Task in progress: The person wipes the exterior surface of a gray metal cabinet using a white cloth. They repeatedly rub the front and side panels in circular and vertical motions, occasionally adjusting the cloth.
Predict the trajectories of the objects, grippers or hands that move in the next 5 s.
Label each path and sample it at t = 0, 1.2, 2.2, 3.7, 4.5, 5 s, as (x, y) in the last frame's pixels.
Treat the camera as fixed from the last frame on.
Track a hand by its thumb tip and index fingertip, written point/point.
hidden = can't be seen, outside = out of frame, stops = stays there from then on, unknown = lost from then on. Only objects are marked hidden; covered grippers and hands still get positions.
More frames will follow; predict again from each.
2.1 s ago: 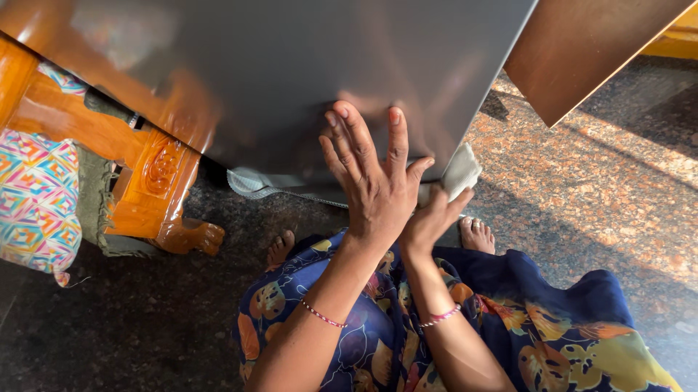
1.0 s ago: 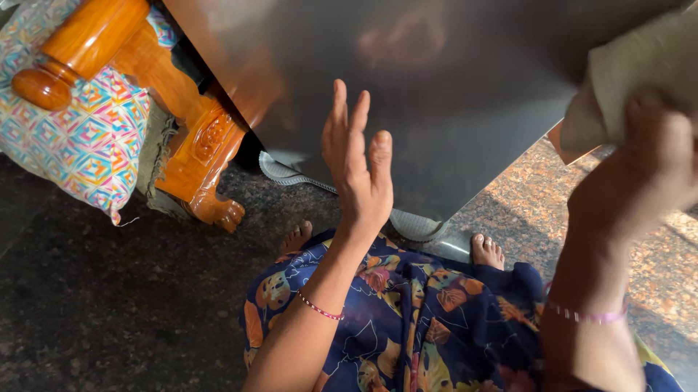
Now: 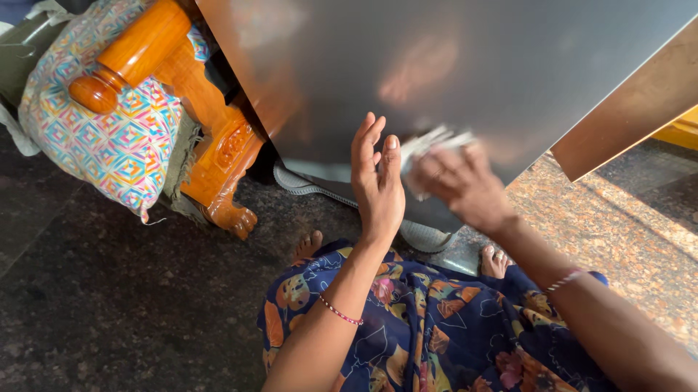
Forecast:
white cloth: (434, 150) (475, 122) (420, 221) (563, 86) (433, 61) (354, 46)
left hand: (393, 143)/(383, 121) (328, 190)/(317, 165) (323, 197)/(308, 172) (355, 209)/(352, 183) (344, 208)/(340, 185) (357, 225)/(357, 198)
right hand: (448, 189)/(419, 171) (469, 156)/(452, 140) (439, 232)/(421, 228) (529, 124)/(544, 113) unknown

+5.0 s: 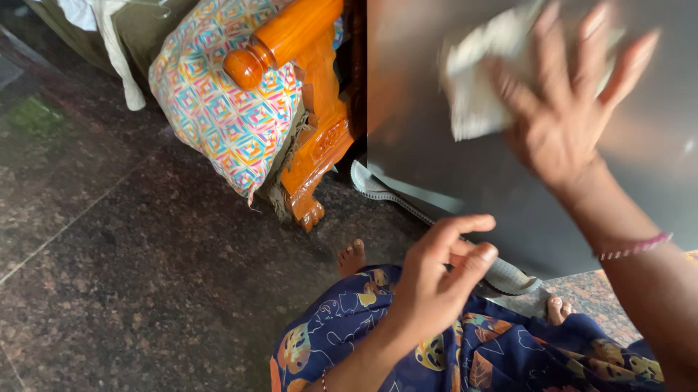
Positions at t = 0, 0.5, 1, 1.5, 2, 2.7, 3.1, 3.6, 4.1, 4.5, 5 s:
white cloth: (507, 71) (486, 198) (476, 261) (381, 184) (465, 252) (486, 236) (652, 172) (526, 240) (562, 239) (646, 164) (494, 234)
left hand: (485, 250)/(484, 222) (414, 222)/(420, 205) (389, 221)/(400, 213) (378, 220)/(389, 212) (389, 217)/(398, 210) (405, 216)/(409, 215) (410, 211)/(414, 209) (403, 213)/(406, 212) (410, 215)/(414, 214) (415, 215)/(419, 214) (417, 216)/(421, 217)

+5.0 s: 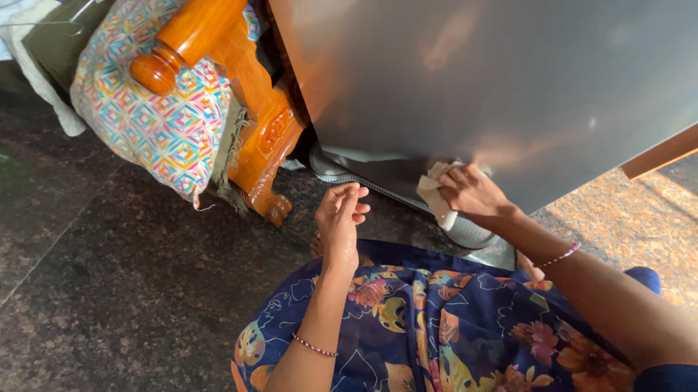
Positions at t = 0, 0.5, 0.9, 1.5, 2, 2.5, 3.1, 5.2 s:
white cloth: (443, 189) (571, 73) (477, 185) (512, 182) (625, 74) (436, 192) (570, 65) hidden
left hand: (352, 186)/(359, 186) (346, 184)/(352, 181) (340, 185)/(345, 184) (342, 186)/(346, 185) (355, 188)/(360, 186) (387, 206)/(390, 202) (383, 195)/(377, 181) (362, 197)/(371, 195)
right hand: (459, 196)/(454, 188) (537, 109)/(533, 91) (504, 201)/(493, 194) (542, 185)/(521, 172) (594, 119)/(609, 96) (445, 189)/(432, 179) (564, 115)/(575, 95) outside/(317, 1)

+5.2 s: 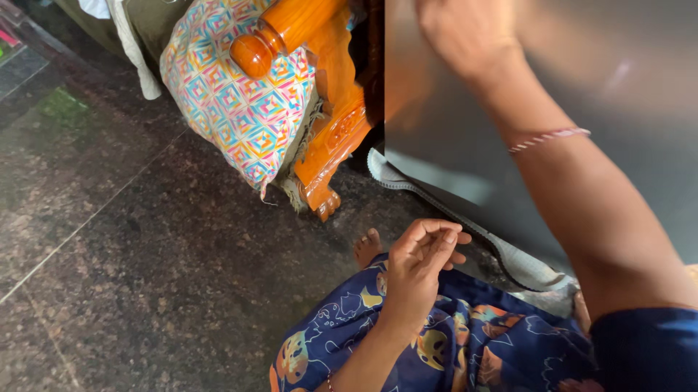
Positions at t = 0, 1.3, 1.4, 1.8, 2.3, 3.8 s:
white cloth: hidden (514, 234) (569, 161) (504, 194) outside (603, 259)
left hand: (450, 233)/(458, 231) (435, 232)/(441, 228) (438, 227)/(443, 224) (439, 221)/(441, 219) (442, 218)/(444, 218) (590, 191)/(592, 186)
right hand: (431, 6)/(438, 9) (528, 259)/(513, 248) (563, 217)/(544, 190) (530, 230)/(505, 211) outside (593, 276)/(602, 253)

